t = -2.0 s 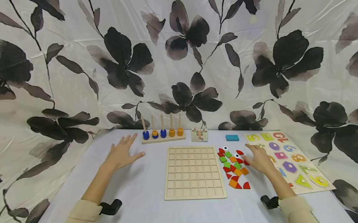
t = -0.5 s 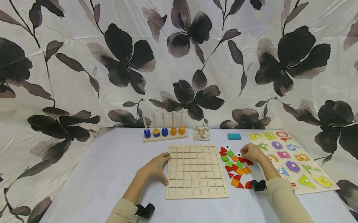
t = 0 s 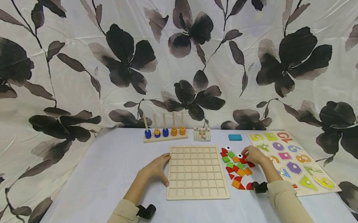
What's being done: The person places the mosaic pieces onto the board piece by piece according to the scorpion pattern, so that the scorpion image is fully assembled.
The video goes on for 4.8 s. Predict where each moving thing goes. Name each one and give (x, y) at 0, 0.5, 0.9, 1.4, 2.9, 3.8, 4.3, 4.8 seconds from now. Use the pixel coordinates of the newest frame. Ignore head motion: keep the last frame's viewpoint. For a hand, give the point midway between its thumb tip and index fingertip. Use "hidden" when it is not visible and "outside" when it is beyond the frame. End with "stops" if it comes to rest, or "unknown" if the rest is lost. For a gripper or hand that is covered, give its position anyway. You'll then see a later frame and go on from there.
red quarter-circle mosaic piece: (244, 157) (244, 156) (242, 156) (241, 156) (206, 150) stops
right hand: (237, 157) (237, 157) (236, 157) (235, 157) (201, 148) (222, 148) (217, 150) (220, 150)

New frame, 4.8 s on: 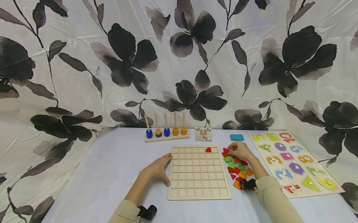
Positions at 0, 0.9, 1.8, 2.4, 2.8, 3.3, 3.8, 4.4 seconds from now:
red quarter-circle mosaic piece: (226, 151) (223, 152) (215, 156) stops
right hand: (222, 150) (215, 148) (209, 152) (208, 152) (208, 150) (211, 149) (209, 153) (209, 153)

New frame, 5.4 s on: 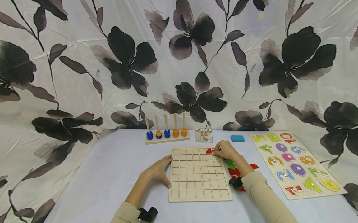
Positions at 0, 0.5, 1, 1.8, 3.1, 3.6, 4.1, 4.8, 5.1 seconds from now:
green square mosaic piece: (229, 162) (229, 162) hidden hidden (227, 162) (226, 160) (218, 154) (209, 156) (209, 157)
right hand: (208, 153) (208, 155) (207, 156) (211, 153) (219, 162) (219, 159) (213, 151) (204, 155) (204, 156)

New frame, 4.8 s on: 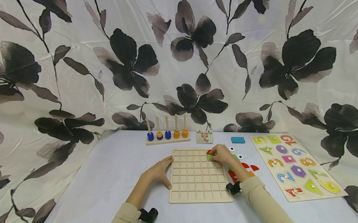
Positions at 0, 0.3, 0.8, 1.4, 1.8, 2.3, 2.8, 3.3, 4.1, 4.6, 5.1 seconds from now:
red quarter-circle mosaic piece: (225, 158) (225, 158) (225, 158) (225, 158) (225, 158) (225, 158) (215, 154) (204, 156) stops
right hand: (204, 156) (205, 157) (225, 154) (226, 158) (217, 156) (218, 159) (209, 151) (197, 153) (195, 159) (222, 155) (232, 162)

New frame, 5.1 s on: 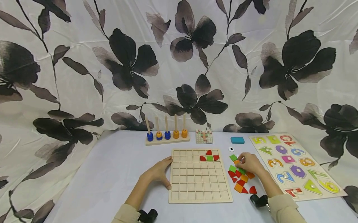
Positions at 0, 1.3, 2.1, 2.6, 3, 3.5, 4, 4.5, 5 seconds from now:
orange square mosaic piece: (238, 162) (200, 155) (196, 158) stops
right hand: (231, 162) (195, 151) (190, 156) (195, 156) (220, 153) (225, 156) (226, 156) (239, 166) (238, 167)

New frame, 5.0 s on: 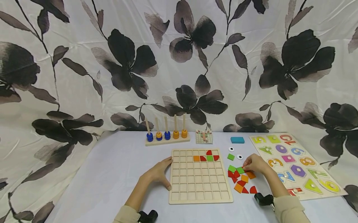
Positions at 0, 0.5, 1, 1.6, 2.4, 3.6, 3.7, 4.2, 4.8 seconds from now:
red quarter-circle mosaic piece: (245, 167) (246, 168) (235, 155) (190, 156) (189, 159) stops
green square mosaic piece: (231, 157) (231, 157) (231, 157) (231, 157) (231, 157) (231, 157) (231, 157) (229, 156) (199, 152)
right hand: (238, 167) (239, 169) (227, 158) (187, 153) (183, 158) (227, 157) (227, 157) (223, 158) (195, 151)

